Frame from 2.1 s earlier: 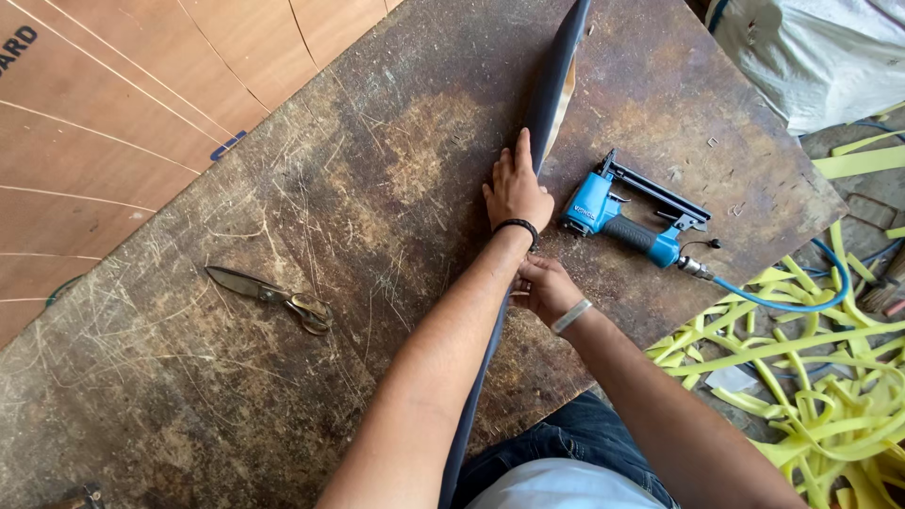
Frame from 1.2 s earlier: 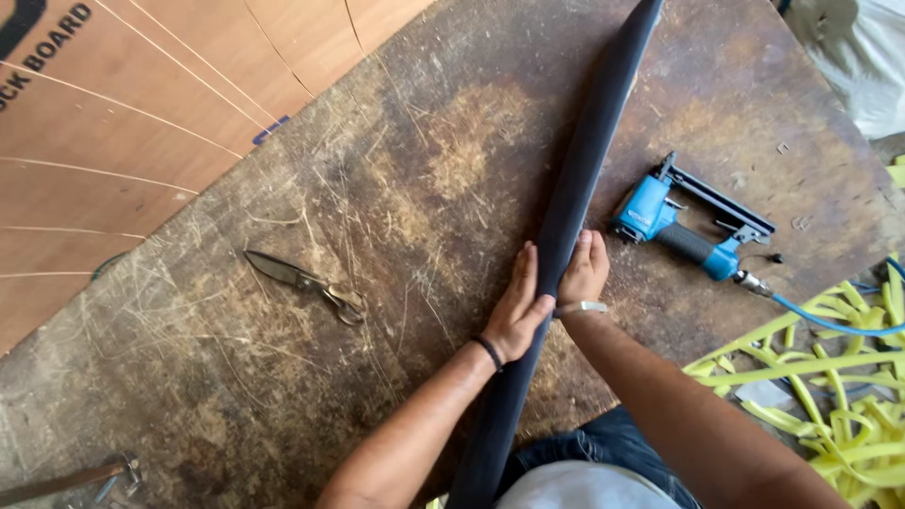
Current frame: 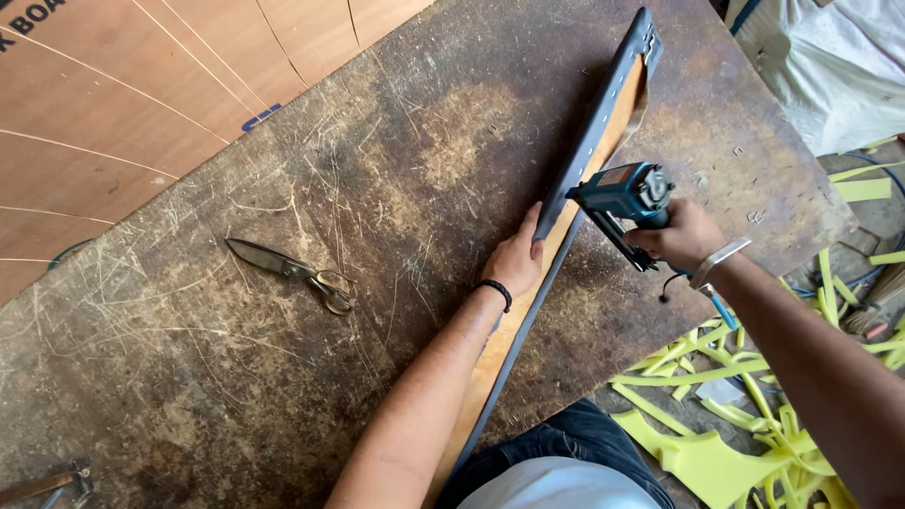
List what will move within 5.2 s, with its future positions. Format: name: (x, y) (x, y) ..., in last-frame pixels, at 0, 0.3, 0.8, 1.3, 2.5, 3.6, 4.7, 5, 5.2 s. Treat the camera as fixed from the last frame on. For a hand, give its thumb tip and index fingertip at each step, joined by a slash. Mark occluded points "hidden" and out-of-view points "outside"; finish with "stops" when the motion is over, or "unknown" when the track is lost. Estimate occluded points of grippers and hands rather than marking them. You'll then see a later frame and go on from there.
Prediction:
curved plywood panel with dark grey upholstery: (542, 276) (545, 273) (546, 268) (521, 243) (530, 240) (523, 259) (518, 290) (532, 292) (536, 282)
blue pneumatic staple gun: (629, 209) (611, 226) (621, 238) (674, 237) (674, 237) (586, 229) (599, 274) (664, 242) (660, 260)
left hand: (546, 243)/(538, 199) (543, 245)/(539, 202) (545, 257)/(538, 206) (563, 210)/(522, 172) (529, 245)/(514, 202) (524, 264)/(508, 207) (502, 331)/(488, 267) (518, 336)/(504, 280) (519, 344)/(508, 287)
right hand: (636, 239)/(653, 240) (617, 258)/(631, 247) (613, 272)/(633, 261) (540, 247)/(530, 250) (542, 209)/(533, 218) (585, 252)/(604, 242) (595, 301)/(618, 294) (638, 271)/(643, 226) (565, 291)/(538, 249)

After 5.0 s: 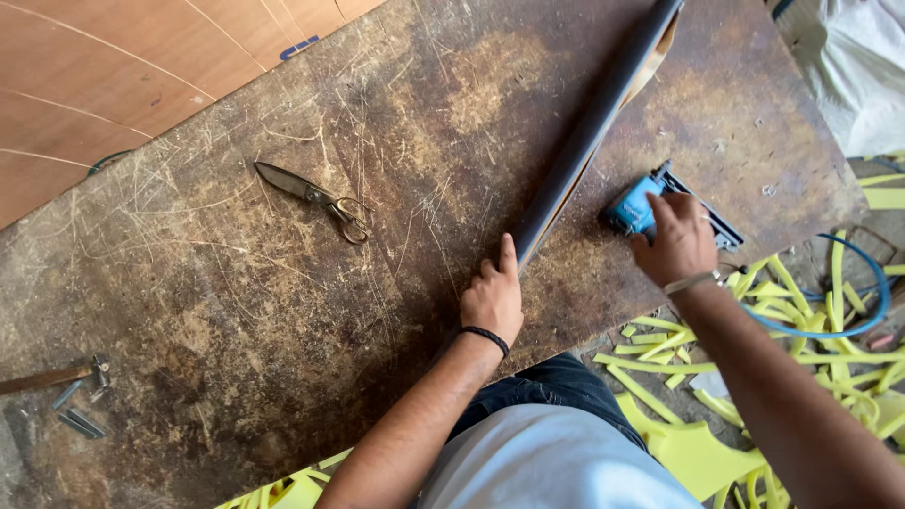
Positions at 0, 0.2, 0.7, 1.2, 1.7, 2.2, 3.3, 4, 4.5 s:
curved plywood panel with dark grey upholstery: (526, 247) (531, 238) (516, 297) (553, 296) (527, 245) (446, 229) (466, 169) (492, 128) (479, 134)
blue pneumatic staple gun: (662, 212) (655, 230) (655, 230) (655, 230) (655, 230) (655, 230) (655, 230) (655, 230) (629, 201)
left hand: (508, 290)/(501, 233) (507, 296)/(504, 240) (469, 331)/(442, 324) (515, 282)/(508, 243) (536, 290)/(533, 264) (362, 343)/(351, 311) (444, 251)/(428, 181) (557, 38)/outside (524, 52)/outside
right hand: (632, 238)/(643, 194) (558, 250)/(537, 205) (529, 274)/(541, 237) (589, 289)/(628, 279) (555, 182)/(557, 211) (518, 160)/(499, 154) (518, 40)/(508, 69) (579, 48)/(551, 59) (580, 209)/(626, 172)

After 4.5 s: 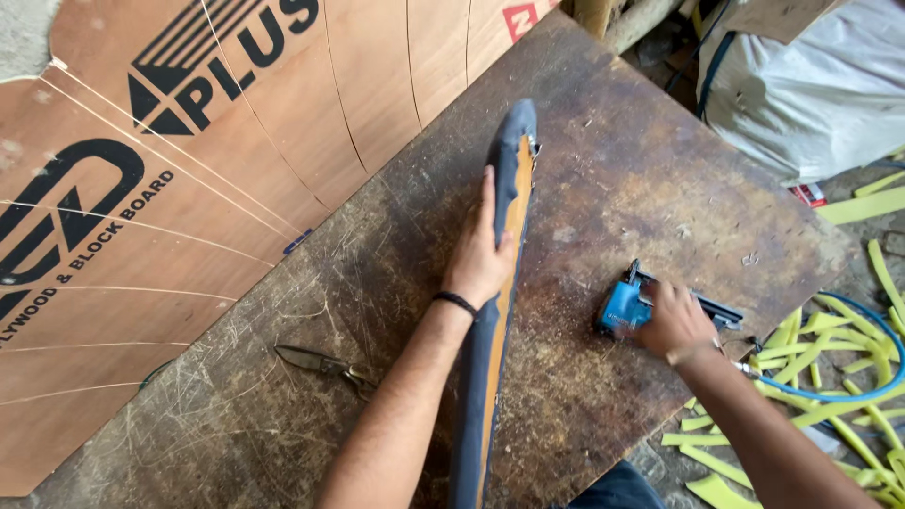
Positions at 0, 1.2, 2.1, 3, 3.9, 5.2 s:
curved plywood panel with dark grey upholstery: (492, 304) (489, 300) (494, 310) (496, 308) (530, 272) (491, 284)
blue pneumatic staple gun: (653, 308) (581, 223) (578, 258) (577, 268) (656, 297) (646, 278)
left hand: (511, 225)/(482, 161) (516, 241)/(482, 164) (507, 279)/(478, 222) (510, 285)/(480, 216) (511, 303)/(508, 265) (497, 276)/(463, 223)
right hand: (608, 326)/(641, 279) (581, 252)/(587, 221) (586, 292)/(600, 267) (588, 290)/(589, 257) (563, 261)/(555, 273) (648, 308)/(650, 261)

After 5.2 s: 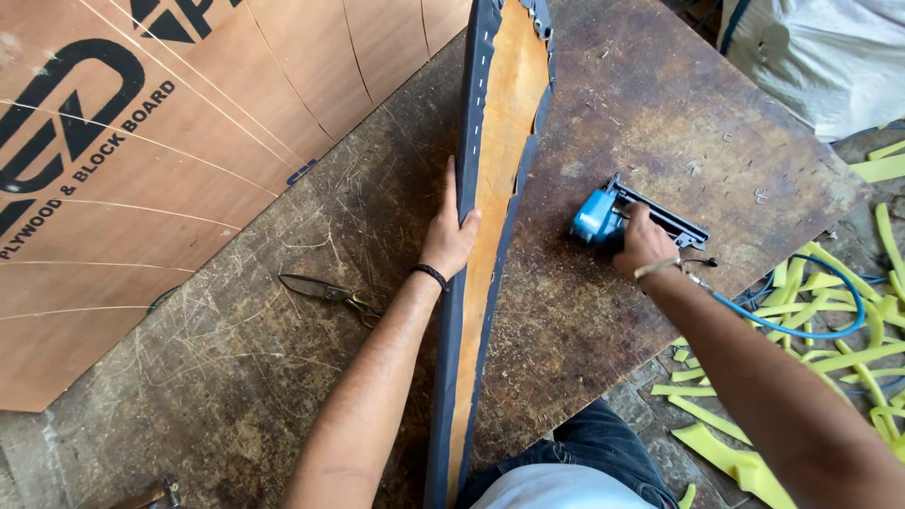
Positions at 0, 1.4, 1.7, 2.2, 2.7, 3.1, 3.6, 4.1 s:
curved plywood panel with dark grey upholstery: (478, 233) (447, 278) stops
blue pneumatic staple gun: (629, 226) (569, 253) (566, 263) (484, 324) (424, 362) (410, 382) (418, 413) (402, 415)
bunch of metal staple strips: hidden outside outside outside outside outside (255, 413) (255, 413)
single metal staple strip: hidden hidden hidden hidden hidden hidden (252, 393) (312, 441)
left hand: (478, 214)/(445, 158) (515, 286)/(487, 243) (533, 306)/(499, 252) (390, 454)/(386, 436) (244, 491)/(198, 508) (269, 505)/(259, 498) (257, 403)/(251, 405) (308, 460)/(306, 445)
right hand: (629, 256)/(635, 210) (559, 260)/(539, 252) (554, 280)/(531, 270) (488, 326)/(471, 316) (414, 367)/(415, 357) (397, 401)/(404, 388) (400, 429)/(405, 403) (400, 428)/(384, 407)

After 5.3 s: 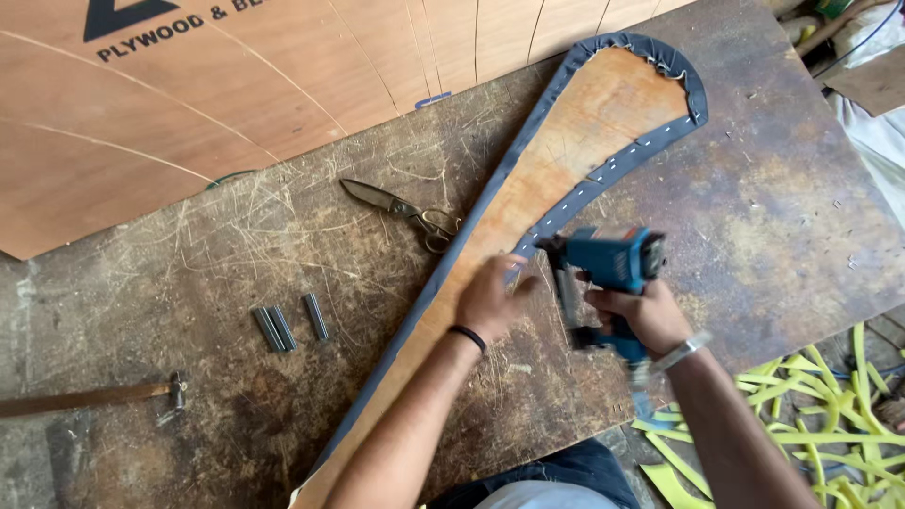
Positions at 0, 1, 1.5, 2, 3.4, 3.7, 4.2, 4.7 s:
curved plywood panel with dark grey upholstery: (495, 233) (618, 231) (601, 229) (604, 230) (629, 202) (636, 209) (632, 205) (598, 199)
blue pneumatic staple gun: (605, 276) (693, 262) (712, 230) (709, 229) (756, 265) stops
left hand: (536, 282)/(517, 266) (645, 210)/(629, 168) (637, 225)/(645, 163) (638, 229)/(650, 160) (639, 215)/(630, 185) (660, 220)/(646, 177) (700, 165)/(687, 122) (628, 230)/(636, 162)
right hand: (593, 297)/(594, 293) (683, 286)/(683, 267) (712, 262)/(722, 252) (705, 260)/(718, 253) (682, 219)/(662, 223) (677, 215)/(657, 225) (672, 201)/(654, 214) (635, 209)/(625, 225)

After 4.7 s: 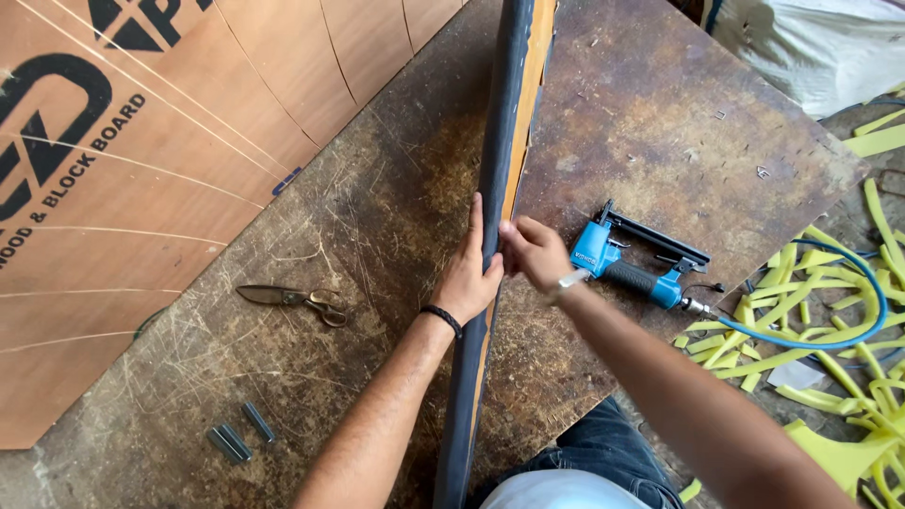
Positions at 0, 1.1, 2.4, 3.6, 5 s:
curved plywood panel with dark grey upholstery: (495, 212) (488, 223) (511, 223) (484, 217) (485, 234)
blue pneumatic staple gun: (633, 262) (547, 200) (617, 238) (617, 238) (530, 256)
left hand: (501, 255)/(473, 191) (488, 247)/(462, 185) (536, 209)/(505, 137) (475, 256)/(457, 218) (489, 270)/(456, 203)
right hand: (509, 226)/(509, 243) (551, 230)/(554, 205) (522, 255)/(516, 268) (494, 222)/(491, 233) (543, 290)/(553, 280)

